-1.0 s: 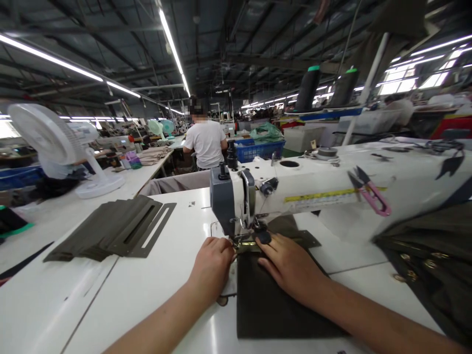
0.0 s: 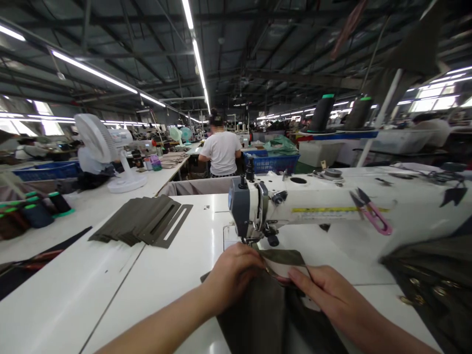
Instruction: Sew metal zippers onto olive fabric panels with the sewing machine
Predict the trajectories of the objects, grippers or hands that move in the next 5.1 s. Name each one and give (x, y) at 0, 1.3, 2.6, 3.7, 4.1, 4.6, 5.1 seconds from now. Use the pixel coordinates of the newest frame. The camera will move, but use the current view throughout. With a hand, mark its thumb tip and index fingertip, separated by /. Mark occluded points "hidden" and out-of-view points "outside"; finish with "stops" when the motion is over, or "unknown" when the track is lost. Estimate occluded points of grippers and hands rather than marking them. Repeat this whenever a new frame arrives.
olive fabric panel with zipper and slotted trim: (267, 305) (293, 309) (294, 307) (288, 298) (285, 284) (291, 289) (286, 272)
left hand: (255, 270)/(266, 268) (248, 288)/(254, 294) (246, 269)/(251, 271) (247, 267)/(256, 265) (248, 295)/(259, 289) (247, 290)/(260, 287) (249, 274)/(260, 272)
right hand: (286, 269)/(283, 299) (276, 248)/(273, 238) (284, 243)/(282, 247) (261, 271)/(256, 264) (284, 333)/(265, 308) (278, 334)/(257, 319) (271, 307)/(256, 296)

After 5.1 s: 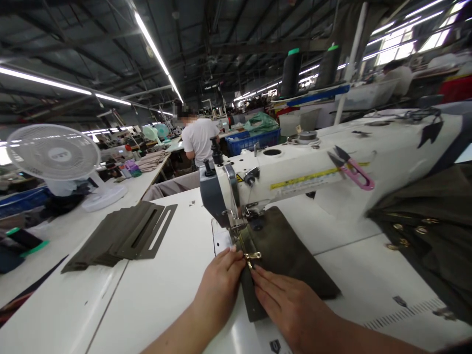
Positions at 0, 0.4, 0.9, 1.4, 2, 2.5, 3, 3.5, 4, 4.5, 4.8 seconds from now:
olive fabric panel with zipper and slotted trim: (277, 256) (275, 240) (266, 244) (265, 248) (268, 241) (272, 237) (267, 230) (267, 234) (265, 225) (265, 222) (265, 221)
left hand: (240, 267)/(250, 262) (237, 253)/(245, 252) (230, 266)/(244, 251) (232, 266)/(246, 249) (238, 265)/(248, 250) (240, 269)/(251, 263) (238, 261)/(247, 251) (237, 260)/(241, 257) (237, 251)/(241, 249) (235, 248)/(240, 251) (234, 247)/(240, 252)
right hand: (264, 300)/(250, 288) (254, 272)/(244, 267) (248, 237)/(248, 237) (245, 228)/(249, 233) (246, 230)/(250, 231) (260, 279)/(246, 262) (254, 260)/(241, 250) (256, 261)/(247, 254) (249, 253)/(243, 243) (248, 243)/(242, 240) (248, 243)/(243, 243)

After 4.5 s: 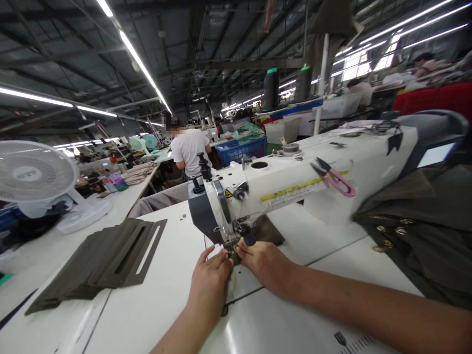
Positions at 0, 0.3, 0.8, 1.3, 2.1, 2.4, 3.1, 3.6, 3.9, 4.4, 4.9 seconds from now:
olive fabric panel with zipper and slotted trim: (260, 233) (259, 233) (261, 234) (285, 268) (277, 274) (275, 281) (292, 279) (283, 286) (279, 279) (278, 278) (281, 284)
left hand: (231, 265)/(237, 267) (230, 264)/(236, 268) (228, 262)/(233, 266) (261, 304)/(273, 294) (215, 255)/(219, 272) (248, 302)/(249, 313) (263, 293)/(273, 289) (232, 267)/(236, 267) (230, 260)/(234, 262) (229, 259)/(232, 258) (229, 262)/(234, 261)
right hand: (244, 258)/(238, 255) (244, 257)/(239, 258) (244, 258)/(237, 253) (287, 340)/(289, 352) unknown

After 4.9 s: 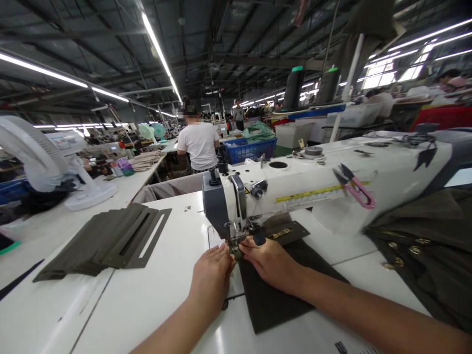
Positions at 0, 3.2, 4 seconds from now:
left hand: (232, 258)/(236, 257) outside/(239, 318) outside
right hand: (246, 253)/(242, 258) (381, 234)/(360, 232) (293, 267)/(287, 268)

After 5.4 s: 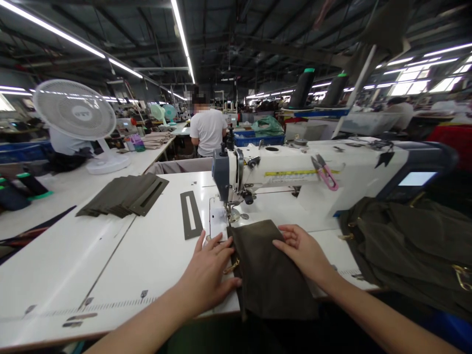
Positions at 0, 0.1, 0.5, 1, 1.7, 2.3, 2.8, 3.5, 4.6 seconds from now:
olive fabric panel with gold zipper: (269, 267) (272, 268) (274, 266) (268, 255) (265, 253) (262, 255) (262, 254) (272, 261) (264, 248)
olive slotted trim strip: (191, 213) (191, 213) (191, 213) (191, 213) (192, 213) (214, 260) (210, 287) (238, 271) (219, 264)
left hand: (238, 284)/(240, 254) (240, 284)/(239, 256) (254, 302)/(239, 236) (255, 286)/(239, 223) (211, 263)/(204, 234) (198, 301)/(209, 271) (196, 288)/(214, 262) (222, 243)/(231, 241) (220, 244)/(232, 231)
right hand: (276, 239)/(279, 229) (280, 235)/(281, 228) (274, 224)/(272, 216) (255, 238)/(249, 217) (249, 253)/(237, 233) (244, 250)/(233, 227) (245, 245)/(233, 228) (243, 256)/(230, 233) (234, 246)/(230, 222)

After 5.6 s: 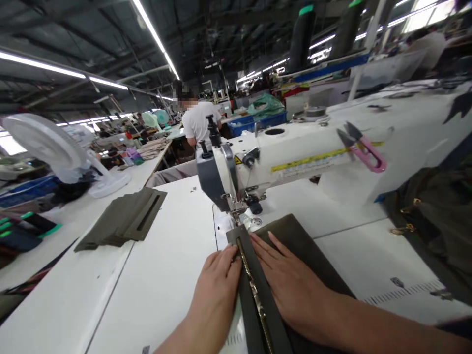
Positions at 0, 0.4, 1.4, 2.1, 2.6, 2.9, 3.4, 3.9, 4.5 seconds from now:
olive fabric panel with gold zipper: (295, 275) (289, 257) (289, 258) (283, 241) (285, 248) (284, 242) (278, 227) (274, 226) (271, 229)
olive slotted trim strip: (254, 290) (256, 270) (259, 271) (252, 251) (249, 253) (249, 246) (244, 233) stops
left hand: (235, 270)/(244, 262) (239, 250)/(247, 243) (240, 246)/(246, 240) (236, 240)/(245, 236) (240, 265)/(250, 256) (242, 261)/(250, 254) (238, 241)/(244, 236) (231, 248)/(242, 239) (252, 268)/(256, 264)
right hand: (256, 281)/(237, 250) (260, 258)/(242, 235) (260, 253)/(243, 233) (254, 241)/(239, 224) (265, 298)/(251, 293) (265, 293)/(251, 288) (254, 265)/(248, 268) (253, 245)/(245, 232) (246, 222)/(245, 228)

